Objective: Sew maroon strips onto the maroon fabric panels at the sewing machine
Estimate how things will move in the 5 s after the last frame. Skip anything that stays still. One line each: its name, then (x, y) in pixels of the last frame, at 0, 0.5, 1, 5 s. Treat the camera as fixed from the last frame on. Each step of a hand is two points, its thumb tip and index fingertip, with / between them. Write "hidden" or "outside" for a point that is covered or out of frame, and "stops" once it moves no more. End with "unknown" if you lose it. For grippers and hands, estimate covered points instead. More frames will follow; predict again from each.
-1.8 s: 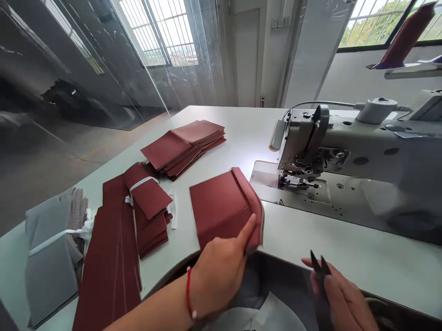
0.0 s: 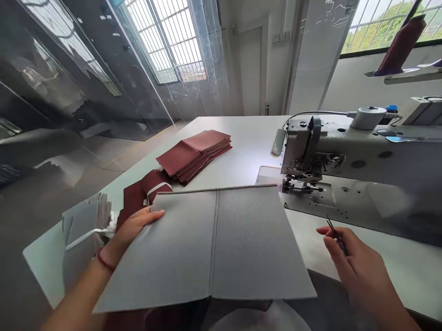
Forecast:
maroon fabric panel with sewn-on strip: (214, 244) (228, 242) (240, 302) hidden
blue-handled thread snips: (338, 239) (311, 241) (309, 263) hidden
left hand: (162, 210)/(168, 209) (251, 199)/(247, 200) (279, 271)/(267, 273) (131, 229)/(122, 225)
right hand: (327, 237)/(323, 236) (300, 240)/(302, 237) (290, 254)/(294, 268) unknown

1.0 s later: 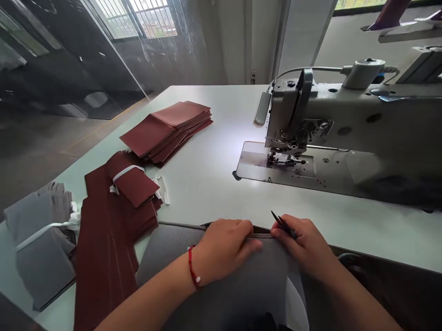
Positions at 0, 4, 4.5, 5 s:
maroon fabric panel with center seam: hidden hidden (239, 172) (234, 191)
long maroon strip with gray backing: hidden (96, 268) (166, 253) (265, 232)
blue-handled thread snips: (287, 229) hidden (349, 196) (349, 196)
left hand: (260, 242)/(248, 245) (94, 220)/(82, 217) unknown

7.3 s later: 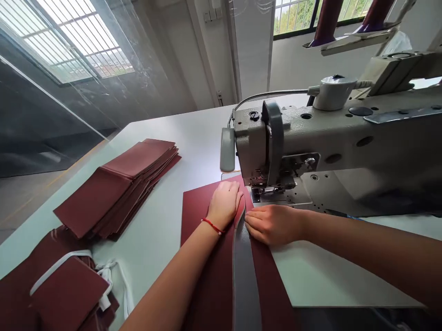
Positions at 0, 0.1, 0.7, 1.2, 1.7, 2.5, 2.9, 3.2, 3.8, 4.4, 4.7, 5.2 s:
maroon fabric panel with center seam: (220, 250) (219, 252) (223, 257) (225, 265) (226, 265) (225, 265) (227, 264) (225, 261) (223, 259) (225, 265) (229, 267) (232, 264)
long maroon strip with gray backing: (245, 267) (239, 268) (246, 271) (253, 283) (256, 281) (255, 280) (259, 276) (259, 267) (258, 260) (262, 276) (262, 286) (272, 276)
left hand: (240, 191)/(240, 190) (240, 191)/(242, 189) (245, 205)/(251, 195) (256, 203)/(258, 194) (257, 204)/(259, 199) (256, 205)/(259, 197) (257, 205)/(260, 201) (256, 206)/(258, 207) (253, 205)/(257, 203) (257, 219)/(263, 210) (260, 244)/(273, 237) (263, 258)/(281, 254)
right hand: (254, 227)/(258, 230) (253, 223)/(258, 230) (270, 252)/(261, 252) (277, 264)/(261, 258) (279, 267)/(263, 263) (278, 266)/(265, 263) (279, 265)/(264, 262) (280, 264)/(264, 263) (277, 263)/(262, 263) (296, 285)/(272, 277) (283, 287)/(264, 281) (287, 295)/(270, 286)

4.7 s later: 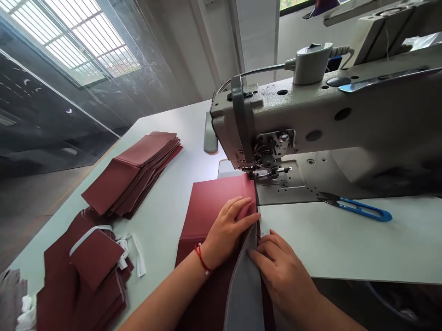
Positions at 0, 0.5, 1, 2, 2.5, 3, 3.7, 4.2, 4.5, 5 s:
long maroon strip with gray backing: (246, 257) (256, 250) (255, 248) (255, 251) (254, 252) (258, 250) stops
left hand: (248, 223)/(260, 217) (249, 235)/(265, 232) (252, 241)/(264, 235) (248, 254)/(265, 235) (241, 256)/(262, 237) (240, 252)/(261, 239) (245, 217)/(244, 228) (246, 204)/(246, 212) (245, 194)/(242, 204) (251, 221)/(256, 215)
right hand: (264, 259)/(247, 254) (267, 265)/(253, 258) (270, 270)/(255, 255) (271, 299)/(267, 307) (272, 302)/(268, 311) (275, 253)/(259, 240) (273, 260)/(257, 244) stops

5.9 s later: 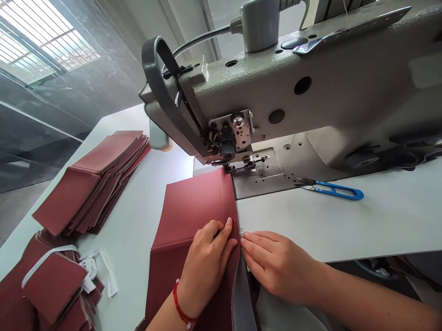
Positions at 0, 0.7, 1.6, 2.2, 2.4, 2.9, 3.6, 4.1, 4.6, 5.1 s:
maroon fabric panel with center seam: (194, 242) (194, 243) (194, 241) (194, 223) (193, 213) (196, 200) (196, 190) (191, 197) (190, 201) (193, 200)
long maroon strip with gray backing: (234, 246) (234, 247) (233, 242) (232, 228) (231, 218) (231, 198) (227, 185) (224, 192) stops
left hand: (231, 237)/(234, 221) (231, 235)/(232, 222) (227, 218)/(227, 195) (226, 198)/(225, 179) (225, 190)/(224, 172) (221, 172)/(223, 160) (216, 169)/(221, 167) (231, 233)/(227, 213) (230, 235)/(228, 216) (236, 248)/(241, 244)
right hand: (251, 261)/(240, 253) (251, 254)/(235, 247) (248, 256)/(233, 241) (242, 230)/(230, 218) (240, 218)/(227, 208) (236, 196)/(227, 188) (239, 192)/(230, 187) (261, 228)/(237, 225) (256, 242)/(240, 239) (256, 252)/(243, 252)

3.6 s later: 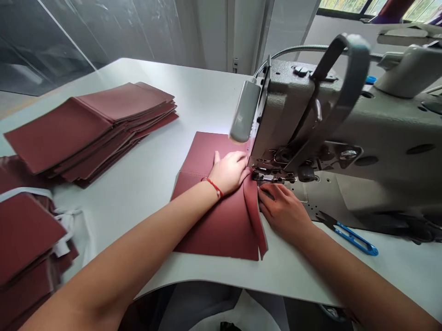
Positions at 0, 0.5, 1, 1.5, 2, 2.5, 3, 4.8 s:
maroon fabric panel with center seam: (218, 186) (217, 194) (219, 198) (223, 198) (225, 200) (221, 197) (219, 191) (217, 155)
long maroon strip with gray backing: (251, 193) (252, 201) (253, 202) (256, 203) (258, 204) (257, 200) (254, 196) (250, 158)
left hand: (248, 173)/(248, 172) (247, 246)/(247, 223) (246, 248)/(249, 227) (251, 265)/(257, 262) (255, 271)/(257, 267) (257, 235)/(260, 227) (255, 227)/(261, 204) (250, 192)/(249, 197)
right hand: (264, 206)/(254, 197) (280, 252)/(255, 240) (276, 266)/(257, 257) (272, 277)/(256, 271) (279, 274)/(260, 267) (266, 282)/(252, 265) (262, 280)/(252, 260) (262, 205)/(252, 197)

